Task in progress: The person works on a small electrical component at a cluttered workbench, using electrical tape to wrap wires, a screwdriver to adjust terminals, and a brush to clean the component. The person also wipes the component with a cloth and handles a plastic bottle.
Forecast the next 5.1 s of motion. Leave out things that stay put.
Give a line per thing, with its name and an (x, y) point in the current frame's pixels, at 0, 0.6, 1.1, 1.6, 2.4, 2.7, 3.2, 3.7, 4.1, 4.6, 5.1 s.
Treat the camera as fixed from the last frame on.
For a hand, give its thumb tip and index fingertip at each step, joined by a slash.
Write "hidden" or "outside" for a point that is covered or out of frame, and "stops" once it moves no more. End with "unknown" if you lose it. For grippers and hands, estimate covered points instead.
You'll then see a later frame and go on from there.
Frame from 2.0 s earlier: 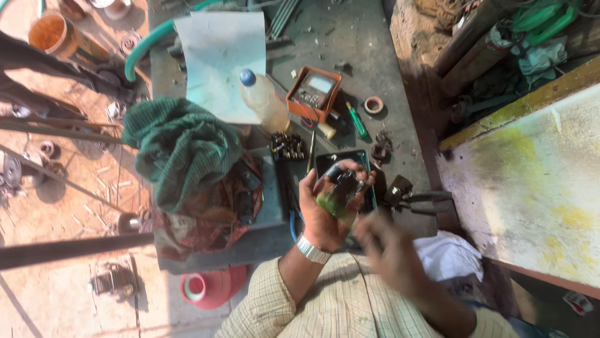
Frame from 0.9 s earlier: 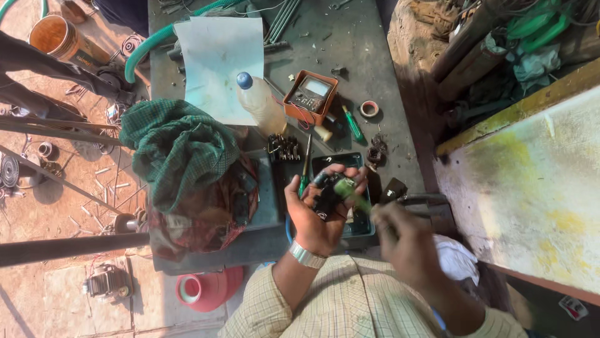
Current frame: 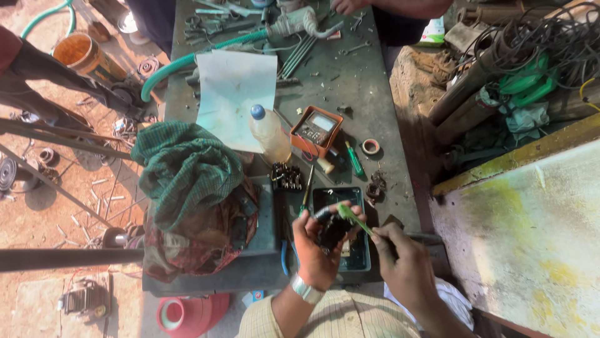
black electrical component: (334, 231) (331, 228) (327, 236) (360, 233) (313, 234) (295, 249) (265, 251) (204, 252) (157, 298) (155, 324) (185, 319)
green toothbrush: (362, 225) (331, 263) (341, 272) (394, 217) (317, 273) (317, 247) (289, 246) (332, 231) (266, 289) stops
green checked cloth: (186, 169) (186, 169) (186, 169) (186, 169) (186, 169) (186, 169) (186, 169) (186, 169) (186, 169) (166, 193) (151, 240)
left hand: (301, 208)/(345, 203) (286, 207)/(342, 201) (276, 212)/(344, 197) (317, 238)/(337, 195) (275, 222)/(305, 198) (255, 236)/(292, 202) (223, 237)/(257, 211) (158, 253)/(188, 222) (112, 313)/(140, 273) outside/(138, 292) (179, 284)/(192, 251)
right hand: (372, 248)/(374, 247) (356, 259)/(358, 253) (364, 261)/(365, 259) (375, 237)/(375, 241) (342, 265)/(328, 243) (332, 265)/(320, 251) (306, 278)/(299, 266) (345, 246)/(339, 221) (278, 248)/(272, 227) (191, 201)/(187, 197) (191, 282)/(166, 274)

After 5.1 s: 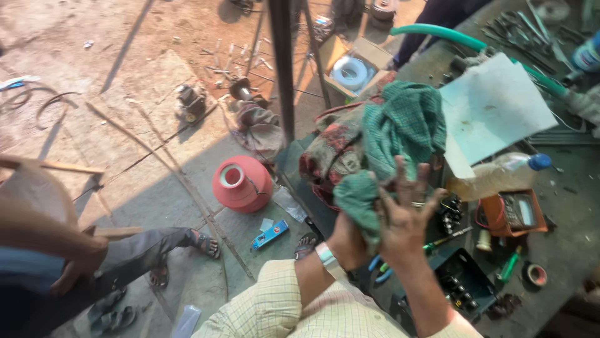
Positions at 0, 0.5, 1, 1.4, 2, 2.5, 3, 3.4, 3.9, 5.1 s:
black electrical component: (349, 221) (367, 244) (385, 267) hidden hidden hidden (483, 227) (467, 314) (444, 309) hidden
green checked cloth: (394, 146) (420, 158) (445, 181) (428, 187) (437, 210) (418, 169) (453, 188) (446, 224) (439, 232) (426, 204)
left hand: (361, 191)/(391, 182) (388, 212)/(408, 212) (341, 240)/(389, 226) (452, 321)/(471, 266) (370, 161)/(434, 169) (417, 211)/(436, 214) (392, 261)/(395, 262) (422, 193)/(444, 207) (426, 240)/(440, 248) (418, 209)/(435, 211)
right hand: (376, 204)/(370, 178) (417, 216)/(418, 206) (496, 241)/(495, 229) (454, 266)/(440, 247) (488, 274)/(483, 250) (442, 223)/(450, 209) (513, 243)/(525, 221) (500, 329)/(500, 305) (487, 337)/(490, 314) (433, 296)/(439, 275)

